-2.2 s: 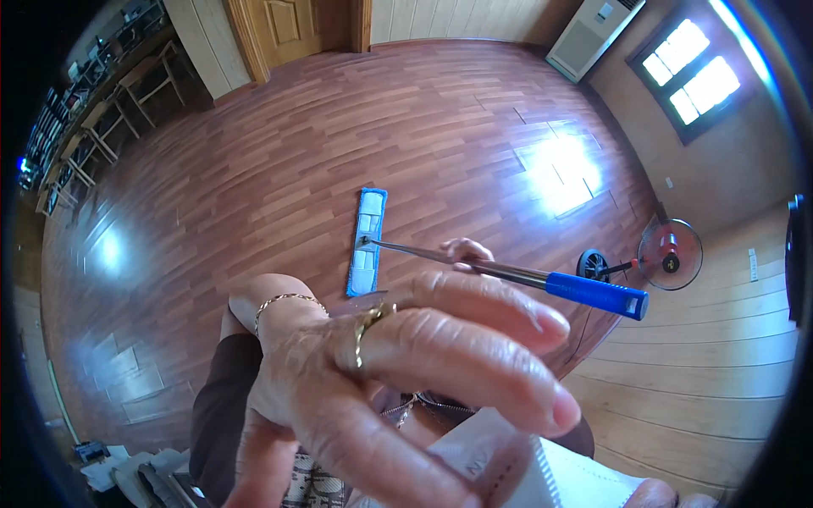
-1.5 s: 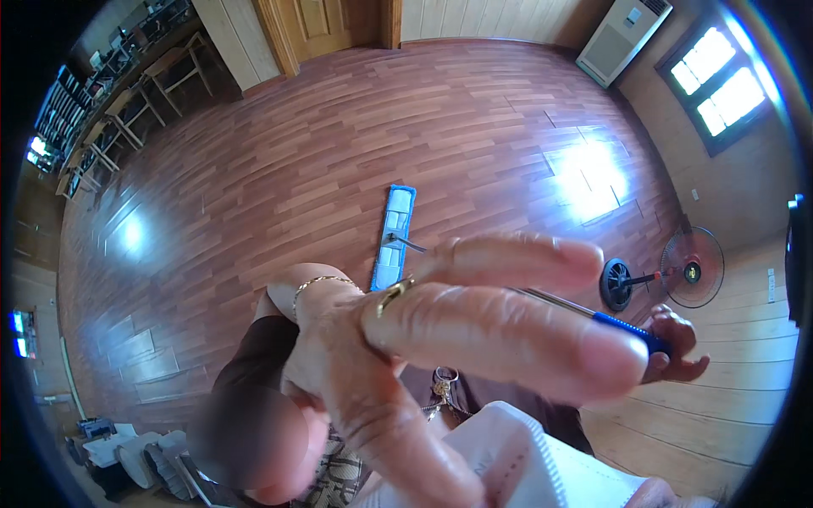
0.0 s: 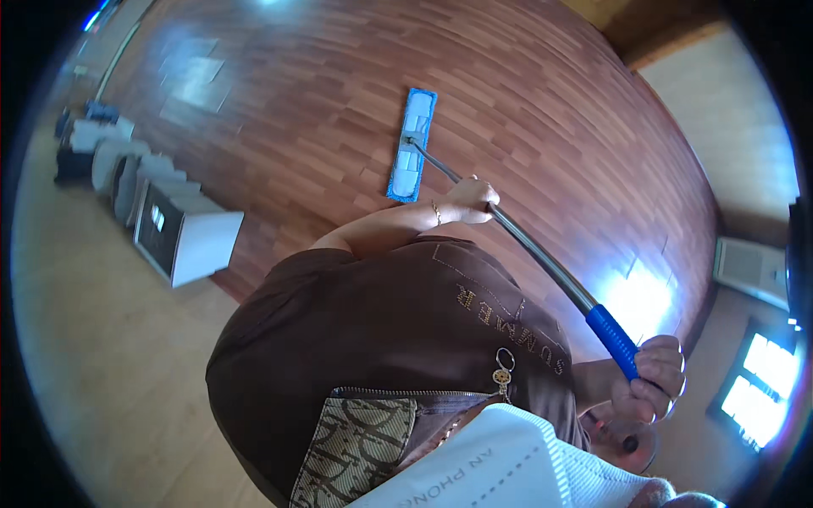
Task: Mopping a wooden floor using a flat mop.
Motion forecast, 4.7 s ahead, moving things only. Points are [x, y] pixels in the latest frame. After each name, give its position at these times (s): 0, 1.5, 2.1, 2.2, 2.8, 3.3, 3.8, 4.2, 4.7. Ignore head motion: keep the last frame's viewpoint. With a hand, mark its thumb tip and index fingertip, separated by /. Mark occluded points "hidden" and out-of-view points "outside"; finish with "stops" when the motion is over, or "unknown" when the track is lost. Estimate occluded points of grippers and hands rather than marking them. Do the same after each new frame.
blue flat mop with metal handle: [503, 220] [349, 206] [427, 130] [447, 134] [494, 133] [451, 133] [423, 149] [417, 160] [440, 171]
left hand: [488, 212]/[483, 211] [352, 188]/[345, 197] [424, 129]/[416, 124] [442, 134]/[437, 126] [493, 164]/[491, 152] [479, 170]/[482, 162] [460, 189]/[467, 189] [422, 208]/[434, 210] [441, 215]/[451, 214]
right hand: [639, 434]/[636, 384] [467, 301]/[484, 280] [473, 213]/[477, 214] [486, 217]/[493, 219] [399, 162]/[454, 166] [285, 112]/[292, 128] [292, 99]/[290, 107] [297, 72]/[307, 97] [256, 135]/[286, 157]

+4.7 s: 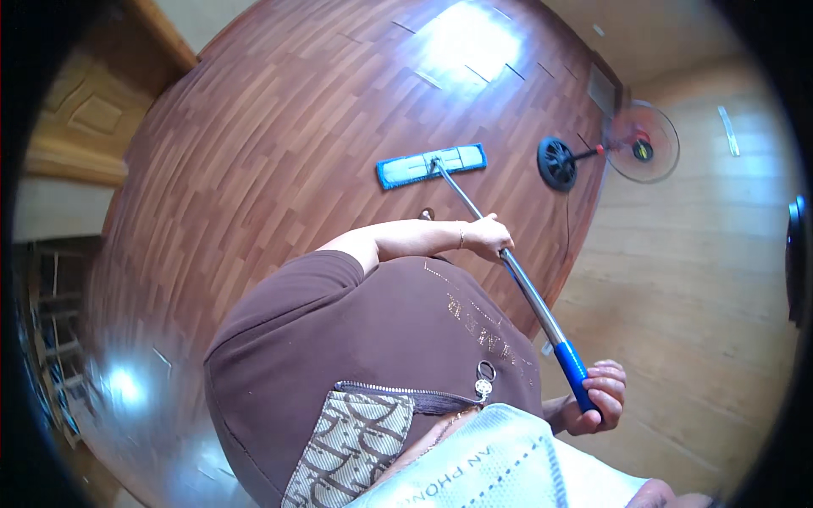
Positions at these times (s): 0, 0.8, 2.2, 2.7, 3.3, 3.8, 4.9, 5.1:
blue flat mop with metal handle: [511, 262] [522, 194] [625, 320] [536, 251] [569, 248] [735, 224] [641, 190] [639, 162]
left hand: [500, 265]/[497, 255] [478, 179]/[469, 188] [562, 275]/[564, 265] [509, 238]/[509, 231] [511, 213]/[510, 214] [655, 198]/[653, 214] [721, 180]/[727, 173] [723, 175]/[730, 173]
right hand: [593, 424]/[595, 393] [649, 237]/[635, 208] [709, 470]/[713, 450] [632, 384]/[623, 368] [658, 321]/[654, 303] [786, 229]/[788, 228] [565, 220]/[563, 220] [565, 192]/[559, 187]

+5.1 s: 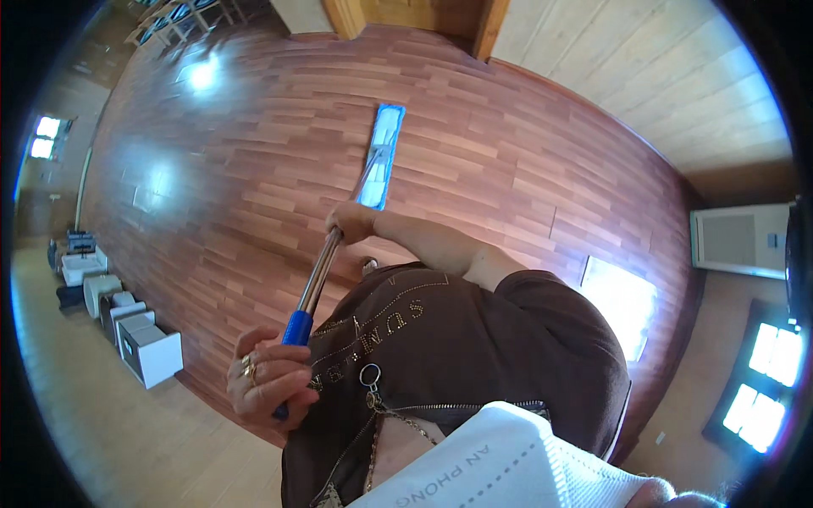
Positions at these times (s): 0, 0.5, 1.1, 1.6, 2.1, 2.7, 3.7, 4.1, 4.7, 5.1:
blue flat mop with metal handle: [330, 246] [229, 222] [240, 112] [273, 36] [213, 134] [280, 268] [359, 253] [356, 187] [337, 189] [301, 195]
left hand: [319, 388]/[302, 378] [86, 338]/[85, 318] [99, 71]/[115, 54] unknown
right hand: [335, 242]/[339, 236] [300, 214]/[308, 213] [314, 167]/[325, 186] [330, 130]/[336, 139] [311, 151]/[330, 159] [326, 225]/[338, 219] [347, 268]/[344, 262] [347, 184]/[349, 176] [349, 169]/[360, 169] [318, 192]/[334, 189]

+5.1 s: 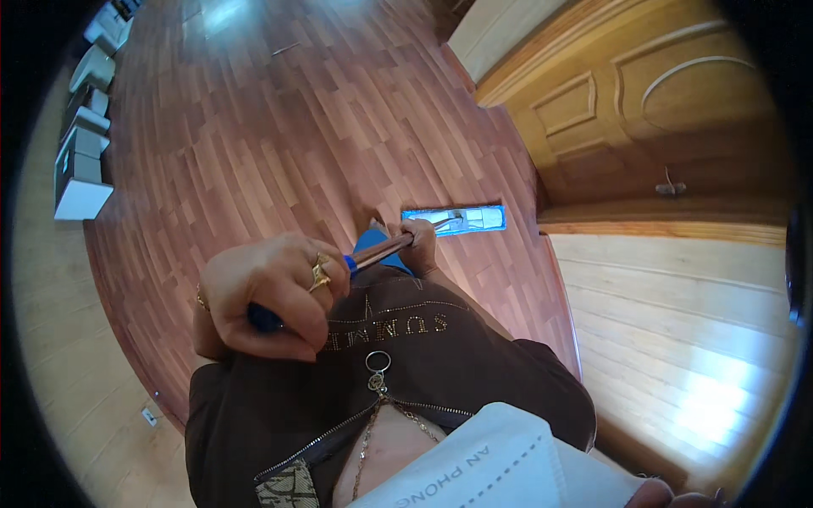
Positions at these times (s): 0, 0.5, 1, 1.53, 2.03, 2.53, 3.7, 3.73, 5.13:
blue flat mop with metal handle: [396, 244] [349, 122] [273, 89] [238, 166] [223, 282] [273, 236] [368, 107] [367, 99] [223, 48]
left hand: [308, 356]/[304, 347] [292, 165]/[283, 164] [232, 102]/[231, 99] [276, 174]/[267, 169] [316, 398]/[271, 391] [314, 415]/[283, 397] [332, 106]/[332, 86] [334, 96]/[334, 78] [249, 63]/[240, 65]
right hand: [388, 227]/[402, 237] [350, 134]/[362, 135] [292, 109]/[289, 104] [243, 193]/[243, 186] [240, 285]/[239, 277] [276, 234]/[286, 228] [365, 129]/[378, 130] [363, 120]/[375, 120] [228, 43]/[234, 32]

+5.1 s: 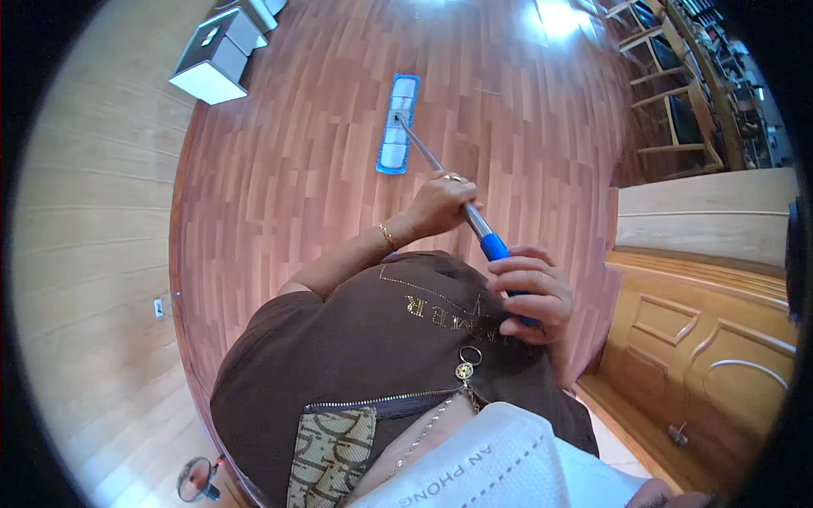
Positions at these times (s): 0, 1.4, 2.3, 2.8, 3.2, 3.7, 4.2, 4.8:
blue flat mop with metal handle: [470, 212] [395, 382] [358, 446] [406, 425] [396, 421] [385, 427] [413, 444] [385, 452]
left hand: [479, 209]/[468, 203] [412, 354]/[412, 348] [357, 423]/[365, 420] [412, 378]/[406, 373] [393, 359]/[383, 357] [383, 376]/[378, 370] [408, 416]/[408, 409] [363, 427]/[367, 425]
right hand: [493, 332]/[504, 300] [324, 482]/[332, 481] outside outside/[398, 506] outside outside outside outside

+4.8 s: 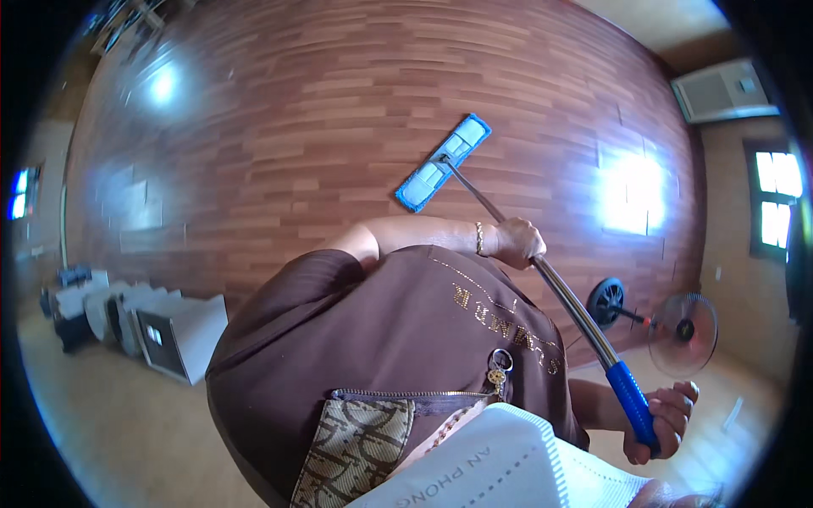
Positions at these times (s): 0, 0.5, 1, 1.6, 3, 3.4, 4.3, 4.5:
blue flat mop with metal handle: [544, 268] [439, 228] [320, 213] [290, 236] [374, 355] [425, 353] [378, 373] [397, 329]
left hand: [526, 263]/[526, 257] [443, 210]/[428, 215] [324, 193]/[317, 209] [298, 236]/[301, 249] [359, 292]/[357, 303] [415, 269]/[399, 275] [477, 503]/outside [464, 489]/[440, 502]
right hand: [640, 469]/[657, 425] [612, 356]/[601, 316] [410, 247]/[406, 224] [337, 176]/[326, 167] [504, 442]/[487, 440] [549, 483]/[533, 490] [368, 316]/[363, 311] [378, 291]/[378, 283]

